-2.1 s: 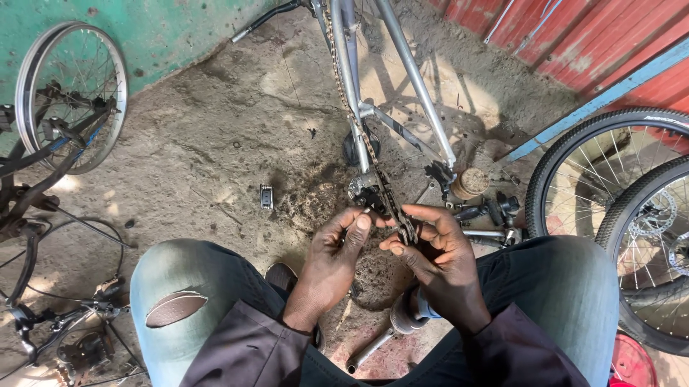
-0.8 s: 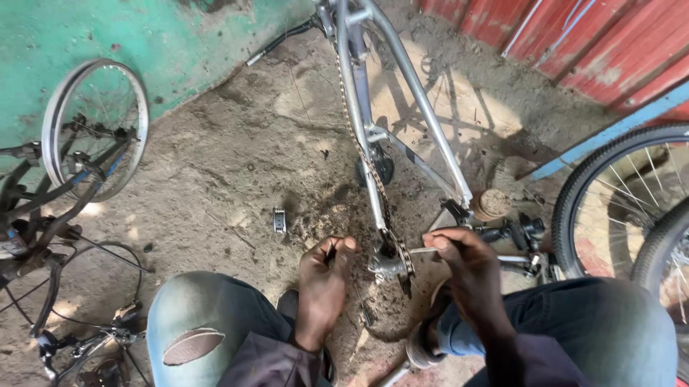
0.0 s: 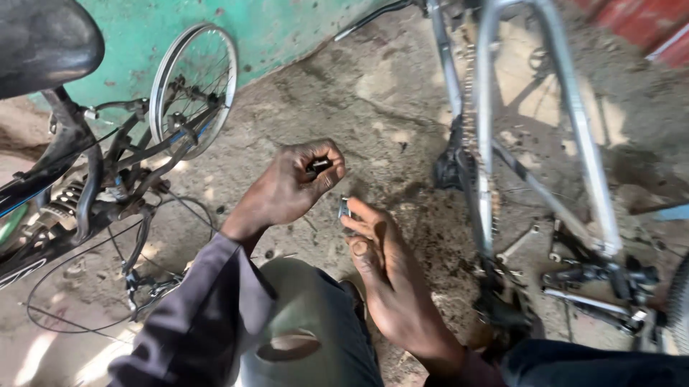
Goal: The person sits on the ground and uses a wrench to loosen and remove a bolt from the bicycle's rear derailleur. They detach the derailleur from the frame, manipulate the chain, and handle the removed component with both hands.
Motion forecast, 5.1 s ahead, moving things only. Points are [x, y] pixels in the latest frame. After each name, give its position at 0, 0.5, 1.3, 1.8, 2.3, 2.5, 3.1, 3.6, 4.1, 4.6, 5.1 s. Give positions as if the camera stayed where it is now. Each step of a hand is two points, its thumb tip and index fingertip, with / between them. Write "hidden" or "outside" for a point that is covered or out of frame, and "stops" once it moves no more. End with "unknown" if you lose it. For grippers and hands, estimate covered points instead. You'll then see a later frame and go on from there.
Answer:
bicycle chain: [469, 129] [469, 129] [469, 129] [469, 129] [492, 191] [497, 193] [502, 208] stops
rear derailleur: [501, 306] [501, 306] [501, 306] [501, 306] [508, 279] [510, 277] [514, 291] [514, 284] [510, 284] [512, 283] [518, 289]
slim metal hex key tool: [320, 164] [318, 209] [317, 237] stops
left hand: [341, 174]/[337, 179] [316, 240]/[317, 237] [336, 146]/[339, 144] [528, 329]/[484, 349] [529, 340]/[529, 341] [544, 352]/[534, 365] [552, 365]/[550, 374] [554, 354]/[549, 368] [555, 358]/[548, 373] [550, 352]/[545, 362] [559, 359]/[548, 365]
right hand: [357, 241]/[352, 205] [360, 263]/[358, 269] unknown

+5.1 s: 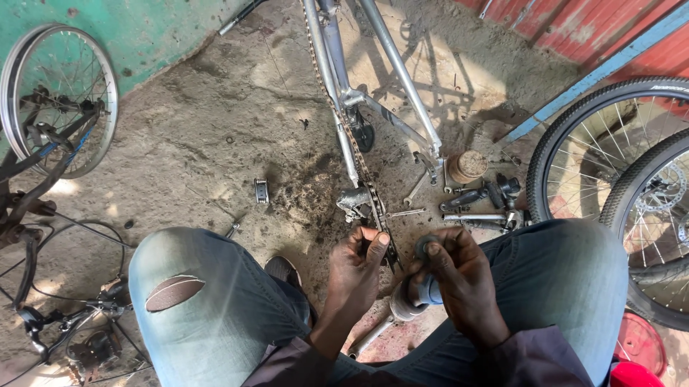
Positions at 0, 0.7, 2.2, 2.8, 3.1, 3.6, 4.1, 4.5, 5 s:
bicycle chain: [355, 148] [353, 152] [344, 155] stops
small black pulley wheel: [427, 247] [400, 263] hidden hidden hidden hidden hidden hidden hidden
left hand: [386, 238]/[386, 247] [387, 244]/[388, 254] [375, 232]/[379, 259] [369, 231]/[375, 248] [375, 235]/[376, 257] [384, 237]/[380, 240] [381, 239]/[385, 237] [378, 229]/[374, 247] [382, 230]/[388, 257]
right hand: [432, 251]/[435, 234] [398, 275]/[401, 268] [398, 278]/[395, 283] [392, 264]/[379, 244] [389, 263]/[378, 275] [395, 287]/[397, 294] [379, 267]/[378, 288] [399, 283]/[414, 295] [398, 277]/[405, 285]

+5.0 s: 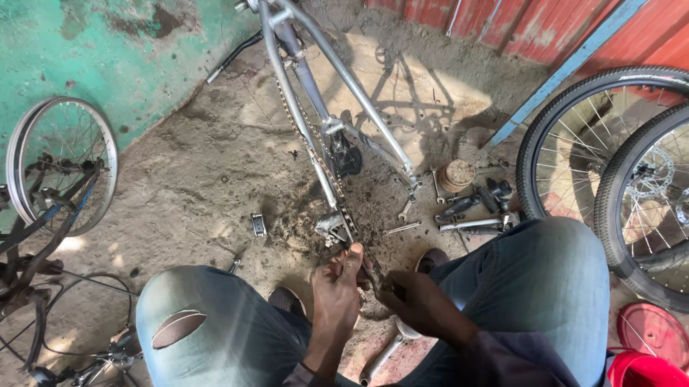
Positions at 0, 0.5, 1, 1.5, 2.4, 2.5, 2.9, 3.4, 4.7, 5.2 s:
bicycle chain: [329, 177] [328, 179] [333, 179] [333, 181] [332, 178] [335, 174] [336, 173] [335, 176] [278, 116] [278, 116]
left hand: [359, 250]/[369, 275] [354, 253]/[358, 270] [357, 251]/[368, 280] [360, 254]/[365, 277] [374, 255]/[329, 234] [374, 253]/[327, 237] [376, 250]/[331, 238] [370, 251]/[344, 247] [361, 239]/[371, 257] [360, 246]/[370, 256]
right hand: [384, 294]/[392, 301] [359, 264]/[362, 260] [361, 244]/[359, 220] [358, 243]/[351, 229] [377, 235]/[355, 205] [378, 231]/[355, 208] [377, 237]/[370, 222] [358, 248]/[356, 239] [417, 236]/[428, 227] [375, 214]/[380, 218]

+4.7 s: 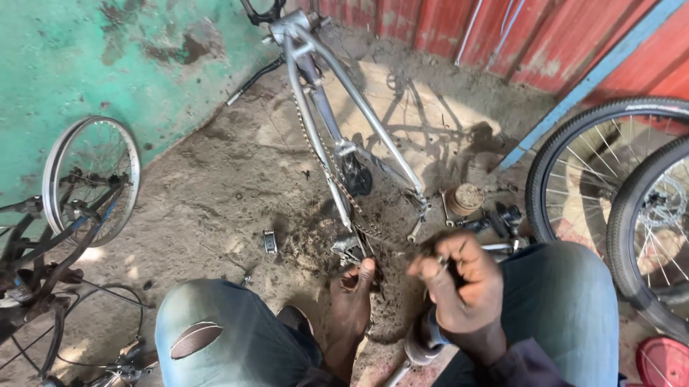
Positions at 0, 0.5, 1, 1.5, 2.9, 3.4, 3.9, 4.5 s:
rear derailleur: [348, 247] [346, 257] [342, 258] [342, 251] [354, 264] [353, 265] [358, 262] [367, 277]
left hand: [370, 265]/[380, 284] [369, 272]/[379, 282] [360, 279]/[368, 286] [332, 285]/[351, 285] [344, 287]/[346, 295] [348, 288]/[341, 297] [298, 274]/[287, 265] [295, 251]/[288, 229]
right hand: [428, 264]/[438, 256] [386, 241]/[390, 245] [368, 271]/[362, 263] [359, 283]/[367, 274] [369, 287]/[372, 269] [368, 292]/[380, 272] [378, 288]/[376, 282] [384, 267]/[382, 257]

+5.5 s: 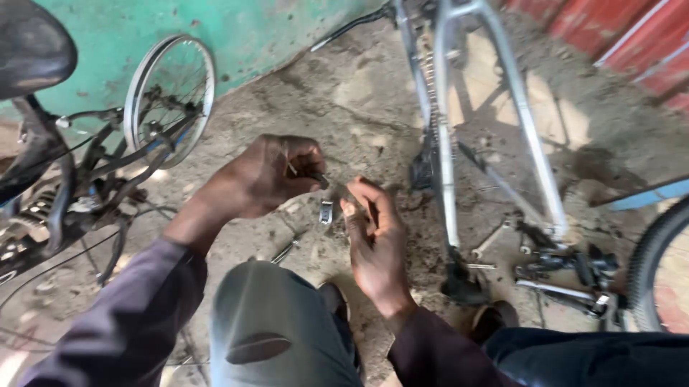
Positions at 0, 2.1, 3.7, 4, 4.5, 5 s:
folding multi-tool: [326, 212] [309, 216] hidden [398, 212] [402, 199] [405, 188]
left hand: [321, 190]/[318, 186] [332, 223]/[328, 214] [412, 182]/[413, 174] [414, 167]/[416, 183] [411, 171]/[408, 183] [401, 150]/[396, 149]

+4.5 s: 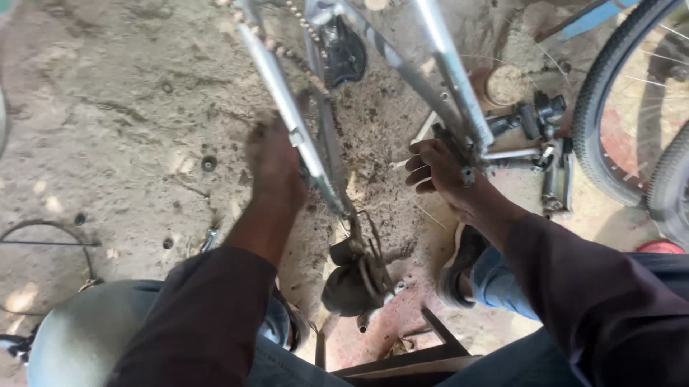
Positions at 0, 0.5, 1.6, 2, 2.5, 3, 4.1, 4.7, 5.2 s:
silver bicycle frame: [312, 27] [312, 27] [312, 27] [312, 27] [312, 27] outside outside outside outside
bicycle chain: [282, 52] [282, 52] [282, 52] [282, 52] [282, 52] [282, 52] outside outside outside
rear derailleur: [355, 282] [355, 282] [355, 282] [355, 282] [355, 282] [355, 282] [305, 209] [305, 234] [294, 266]
folding multi-tool: [292, 149] [295, 119] [205, 159] [172, 94] outside outside outside outside outside
left hand: [282, 106]/[290, 119] [257, 67]/[251, 66] [186, 119]/[191, 128] [185, 72]/[193, 91] outside outside outside outside outside
right hand: [426, 145]/[416, 147] [414, 204]/[412, 208] [362, 231]/[357, 217] [362, 231]/[360, 226] [494, 232]/[475, 247] unknown

